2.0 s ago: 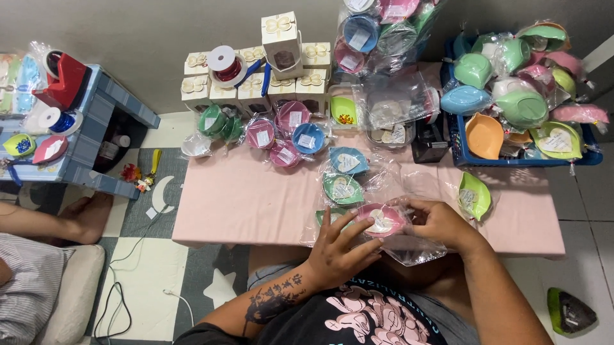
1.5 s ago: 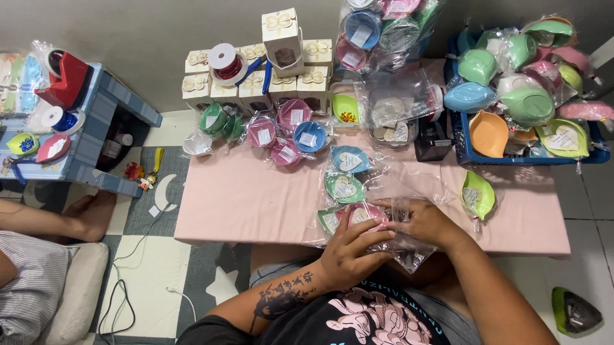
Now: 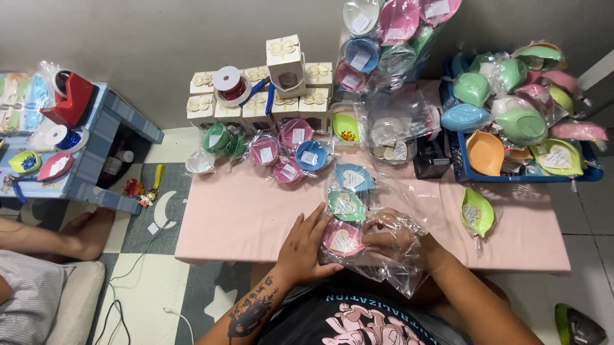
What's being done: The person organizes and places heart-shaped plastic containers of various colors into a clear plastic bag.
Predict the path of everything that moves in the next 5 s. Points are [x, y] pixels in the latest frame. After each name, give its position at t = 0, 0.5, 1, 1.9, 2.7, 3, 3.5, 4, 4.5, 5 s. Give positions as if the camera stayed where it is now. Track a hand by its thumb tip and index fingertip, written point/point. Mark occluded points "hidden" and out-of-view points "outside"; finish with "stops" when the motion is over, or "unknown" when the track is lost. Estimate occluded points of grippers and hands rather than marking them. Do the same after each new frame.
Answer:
large clear plastic bag: [382, 228] [386, 229] [389, 230] [392, 228] [406, 227] [402, 232] stops
mint green leaf-shaped dish: [470, 88] [470, 88] [470, 88] [470, 88] [470, 88] [470, 88] [470, 88] [468, 77] [468, 80] [489, 98]
left hand: [347, 270]/[332, 213] [349, 246]/[344, 206] [368, 234]/[363, 197] [377, 226]/[366, 191] [358, 220]/[365, 189] [323, 219]/[333, 200] [310, 206]/[322, 203] [311, 201]/[323, 203] stops
right hand: [369, 253]/[360, 241] [383, 259]/[361, 242] [382, 255]/[369, 239] [399, 231]/[394, 223] [419, 217]/[414, 192] [436, 221]/[424, 201] [534, 181]/[519, 171] [458, 89]/[470, 65] [462, 96]/[471, 64] [486, 114]/[506, 75]

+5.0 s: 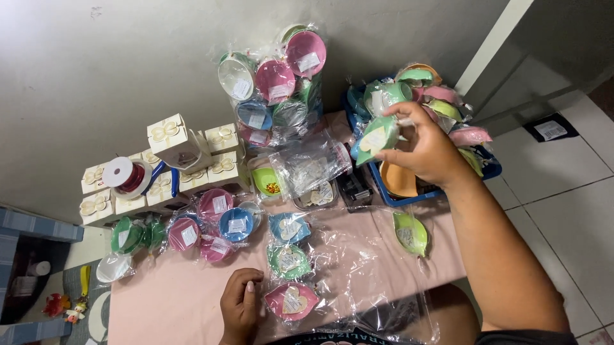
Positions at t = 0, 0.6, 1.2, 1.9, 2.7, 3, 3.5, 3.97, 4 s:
mint green leaf-shaped dish: [377, 139] [375, 192] [299, 262] [240, 283] [217, 288] [279, 292] hidden hidden hidden
lime green leaf-shaped dish: [410, 233] [410, 233] [410, 233] [410, 233] [460, 218] [343, 291] [229, 288] [215, 287] [215, 287]
left hand: [249, 282]/[262, 279] [252, 283]/[263, 278] [260, 300]/[257, 275] [241, 299]/[224, 279] [212, 302]/[198, 278] [260, 305]/[263, 272] [217, 297]/[211, 279] [203, 299]/[189, 280] [202, 299]/[189, 280]
right hand: [379, 155]/[383, 117] [388, 206]/[387, 186] [328, 277]/[313, 254] [445, 208]/[439, 196] [482, 223]/[486, 208] [366, 285]/[363, 263] [381, 256]/[377, 235] [476, 180]/[487, 166] [476, 179]/[485, 166]

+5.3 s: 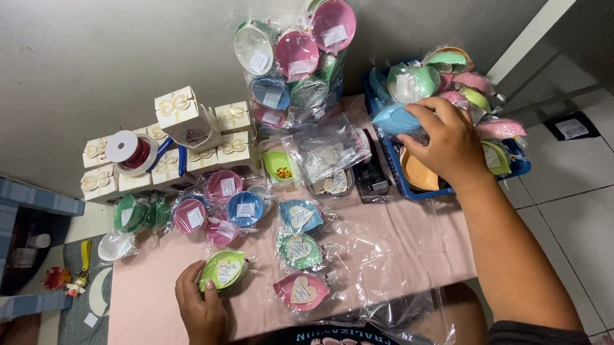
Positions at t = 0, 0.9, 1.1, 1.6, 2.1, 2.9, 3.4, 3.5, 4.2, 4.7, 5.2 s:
blue leaf-shaped dish: [398, 119] [422, 176] [435, 208] [460, 262] [388, 252] [339, 232] [323, 225] [322, 223] [302, 223] [296, 223] [300, 220]
left hand: [207, 283]/[201, 264] [204, 286]/[199, 267] [203, 290]/[197, 270] [279, 324]/[283, 312] [358, 327]/[352, 292] [371, 278]/[356, 251] [359, 255]/[356, 258] [358, 256]/[357, 258] [308, 247]/[300, 225] [297, 245]/[283, 217] [303, 239]/[286, 210]
right hand: [403, 136]/[408, 108] [429, 180]/[425, 156] [445, 209]/[443, 190] [473, 261]/[473, 249] [405, 258]/[393, 238] [357, 254]/[345, 225] [346, 252]/[330, 232] [340, 251]/[326, 238] [345, 260]/[329, 227] [334, 256]/[326, 216] [327, 249]/[319, 214]

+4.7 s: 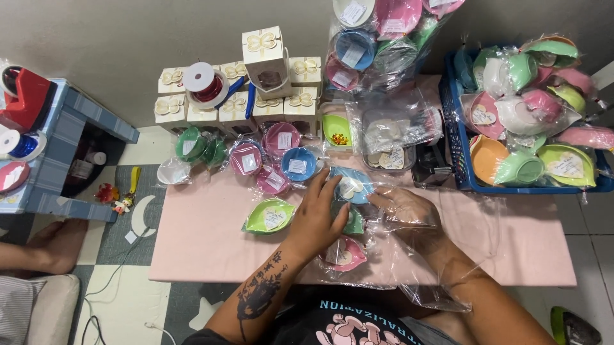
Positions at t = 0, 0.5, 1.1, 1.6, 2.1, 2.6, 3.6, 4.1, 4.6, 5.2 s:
bright pink leaf-shaped dish: [541, 104] [541, 104] [541, 104] [541, 104] [541, 104] [533, 100] [533, 131] [492, 163] stops
left hand: [348, 207]/[340, 177] [355, 203]/[343, 172] [368, 212]/[368, 178] [382, 212]/[376, 174] stops
right hand: [385, 225]/[380, 187] [373, 219]/[371, 184] [384, 210]/[370, 196] [386, 218]/[376, 206] [484, 226]/[471, 219] [541, 119]/[538, 90] [560, 141]/[572, 124] [537, 114]/[542, 92] [508, 112]/[500, 113] [492, 118]/[483, 118]

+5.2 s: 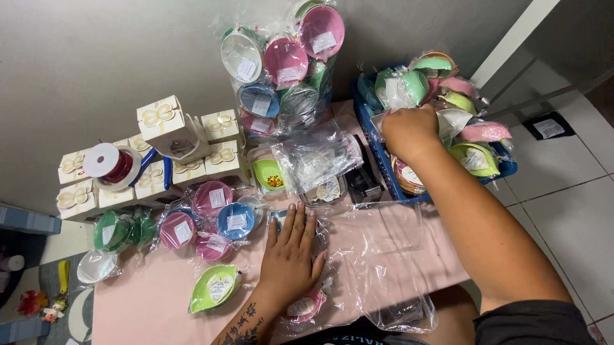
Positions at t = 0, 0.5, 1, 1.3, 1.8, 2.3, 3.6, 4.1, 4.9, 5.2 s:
dusty pink leaf-shaped dish: [395, 125] [399, 122] [446, 164] [443, 198] [453, 269] [359, 259] [297, 265] [292, 263] hidden hidden
left hand: [327, 251]/[313, 212] [327, 252]/[313, 213] [324, 252]/[314, 216] [312, 258]/[312, 218] [284, 289]/[284, 257] [295, 296]/[293, 265] [305, 294]/[301, 282] [309, 292]/[310, 290] [321, 258]/[311, 224] [326, 246]/[309, 211]
right hand: [401, 133]/[395, 134] [412, 128]/[415, 130] [440, 191]/[460, 152] [441, 222]/[461, 179] [457, 295]/[453, 248] [371, 280]/[360, 252] [318, 288]/[304, 278] [322, 278]/[311, 275] [332, 277]/[324, 269] [345, 275]/[335, 269]

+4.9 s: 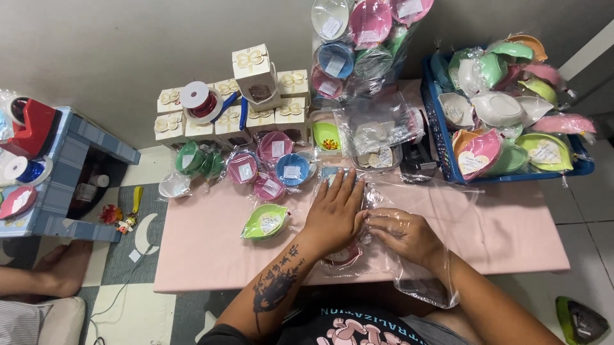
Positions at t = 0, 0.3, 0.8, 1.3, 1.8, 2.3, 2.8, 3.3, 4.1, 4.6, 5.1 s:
left hand: [366, 213]/[362, 182] [373, 203]/[362, 170] [370, 204]/[365, 169] stops
right hand: [373, 233]/[366, 225] [386, 233]/[377, 227] [524, 195]/[503, 193] [471, 98]/[461, 94] [449, 99]/[443, 100] [449, 113]/[437, 94] [453, 84]/[454, 84] [485, 77]/[485, 53] [477, 37]/[471, 38] [489, 63]/[491, 48] [477, 86]/[487, 41]

